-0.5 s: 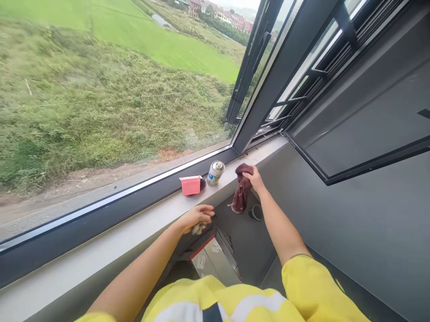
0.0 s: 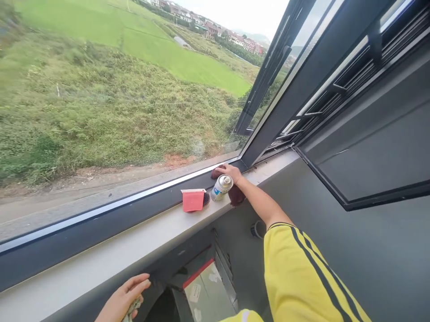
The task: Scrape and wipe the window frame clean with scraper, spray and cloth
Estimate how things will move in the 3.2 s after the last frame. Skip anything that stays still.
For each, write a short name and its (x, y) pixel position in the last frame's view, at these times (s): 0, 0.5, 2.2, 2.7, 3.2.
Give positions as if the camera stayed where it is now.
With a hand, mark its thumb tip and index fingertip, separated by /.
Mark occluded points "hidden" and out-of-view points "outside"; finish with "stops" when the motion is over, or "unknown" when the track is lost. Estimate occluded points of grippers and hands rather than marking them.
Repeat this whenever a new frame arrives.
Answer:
maroon cloth: (234, 191) (259, 198) outside (197, 281) (246, 262)
small dirty white rag: (132, 309) outside outside outside (236, 273)
left hand: (150, 279)/(148, 279) (136, 296)/(136, 291) outside (194, 315)/(197, 294) (248, 261)/(245, 250)
right hand: (222, 178)/(218, 171) (254, 188)/(254, 187) (61, 308)/(58, 298) (215, 238)/(215, 229) (241, 298)/(246, 289)

